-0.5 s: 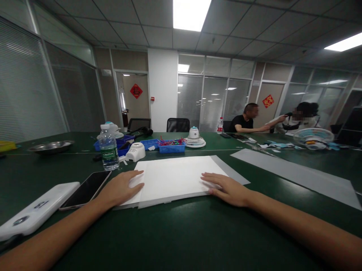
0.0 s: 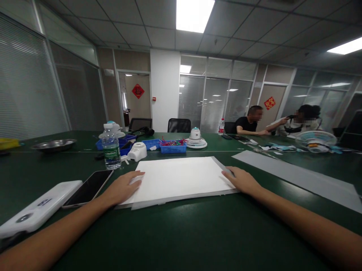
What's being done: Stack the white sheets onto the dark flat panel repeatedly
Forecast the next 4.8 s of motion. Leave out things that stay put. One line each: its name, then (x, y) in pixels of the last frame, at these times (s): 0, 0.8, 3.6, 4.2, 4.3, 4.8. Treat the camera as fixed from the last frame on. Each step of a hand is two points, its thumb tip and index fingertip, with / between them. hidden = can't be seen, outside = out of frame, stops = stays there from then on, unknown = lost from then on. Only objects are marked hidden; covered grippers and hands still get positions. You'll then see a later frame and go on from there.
translucent grey film sheet: (297, 175) (276, 169) (245, 178) (235, 178) hidden hidden
left hand: (142, 181)/(143, 173) (140, 183)/(142, 175) (142, 184)/(149, 169) (150, 187)/(148, 171) (150, 187)/(150, 173) (149, 185)/(150, 176)
right hand: (223, 172)/(227, 169) (259, 169)/(263, 170) (203, 202)/(192, 196) (200, 202)/(196, 178) (200, 201)/(197, 178) (202, 195)/(197, 192)

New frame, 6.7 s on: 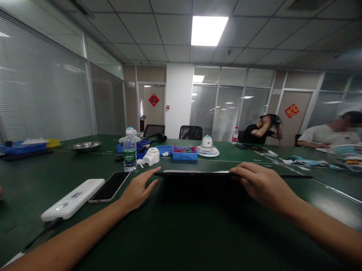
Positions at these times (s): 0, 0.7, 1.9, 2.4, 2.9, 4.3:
dark flat panel: (218, 176) hidden (263, 172) (254, 166) (198, 190) (196, 214)
opaque white sheet: (204, 172) hidden hidden hidden (285, 180) (285, 180)
left hand: (158, 181)/(160, 169) (155, 186)/(160, 179) (156, 190)/(163, 181) (156, 188)/(160, 178) unknown

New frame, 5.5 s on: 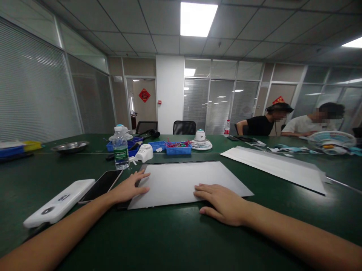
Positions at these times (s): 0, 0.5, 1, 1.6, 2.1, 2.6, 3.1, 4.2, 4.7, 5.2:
translucent grey film sheet: hidden hidden hidden (288, 167) (287, 171) (189, 183) (185, 185) (185, 184) (190, 184) (190, 184)
translucent grey film sheet: (311, 170) (311, 170) (311, 170) (311, 170) (311, 170) (311, 170) (311, 170) (311, 170) (291, 170) hidden
left hand: (150, 187)/(149, 173) (147, 185)/(151, 172) (147, 185)/(151, 173) (147, 183)/(152, 173) (148, 186)/(153, 175) (150, 177)/(152, 175) (154, 179)/(154, 175) (153, 187)/(155, 176) (154, 182)/(154, 177) (154, 180)/(154, 174)

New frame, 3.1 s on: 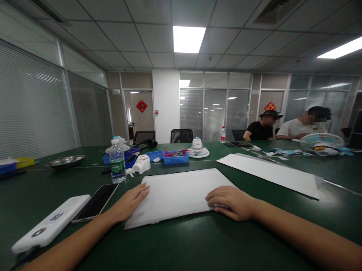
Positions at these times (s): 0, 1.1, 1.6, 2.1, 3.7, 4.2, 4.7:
opaque white sheet: (267, 172) (267, 172) (267, 172) (267, 172) (266, 173) (213, 167) (186, 194)
translucent grey film sheet: (305, 177) (305, 177) (283, 173) hidden (186, 196) (177, 198) hidden
left hand: (149, 191)/(150, 187) (149, 199)/(151, 188) (150, 194)/(151, 188) (150, 192)/(150, 186) (148, 194)/(149, 184) (151, 196)/(150, 186) (148, 190)/(149, 184)
right hand: (219, 211)/(210, 209) (221, 199)/(210, 192) (262, 176)/(268, 173) unknown

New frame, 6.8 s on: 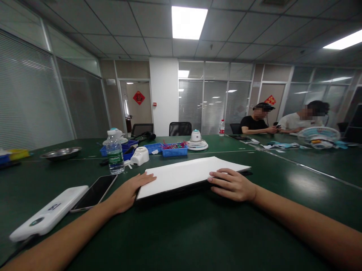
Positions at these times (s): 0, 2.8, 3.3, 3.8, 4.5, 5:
dark flat panel: (184, 190) hidden (246, 155) (203, 179) (188, 185) (188, 187)
opaque white sheet: (184, 175) hidden hidden (282, 163) stops
left hand: (146, 193)/(155, 176) (147, 185)/(147, 171) (147, 180)/(145, 169) (141, 168)/(142, 167) (149, 184)/(148, 186) (150, 188)/(150, 177)

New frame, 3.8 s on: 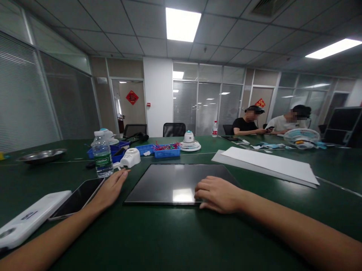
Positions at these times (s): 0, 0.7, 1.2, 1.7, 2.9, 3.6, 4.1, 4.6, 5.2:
dark flat panel: (182, 183) (171, 188) (170, 190) (171, 213) stops
opaque white sheet: (266, 163) (266, 163) (266, 163) (266, 163) (266, 163) (266, 163) (262, 167) (264, 167) (175, 184)
frosted grey-white sheet: (249, 169) (249, 169) (249, 169) (249, 169) (191, 186) (176, 189) (172, 189) (151, 213) (151, 213)
left hand: (127, 171)/(130, 170) (135, 188)/(136, 189) (137, 192)/(138, 180) (136, 192)/(137, 181) (136, 184)/(136, 179) (136, 193)/(140, 184) (135, 192)/(136, 184) (135, 191)/(136, 186) (132, 180)/(134, 180)
right hand: (202, 204)/(196, 195) (204, 186)/(208, 174) (207, 180)/(203, 173) (239, 170)/(240, 167) (194, 208)/(190, 205) (228, 172)/(229, 165) (244, 174)/(246, 170) (245, 164)/(248, 166) (202, 199)/(198, 197)

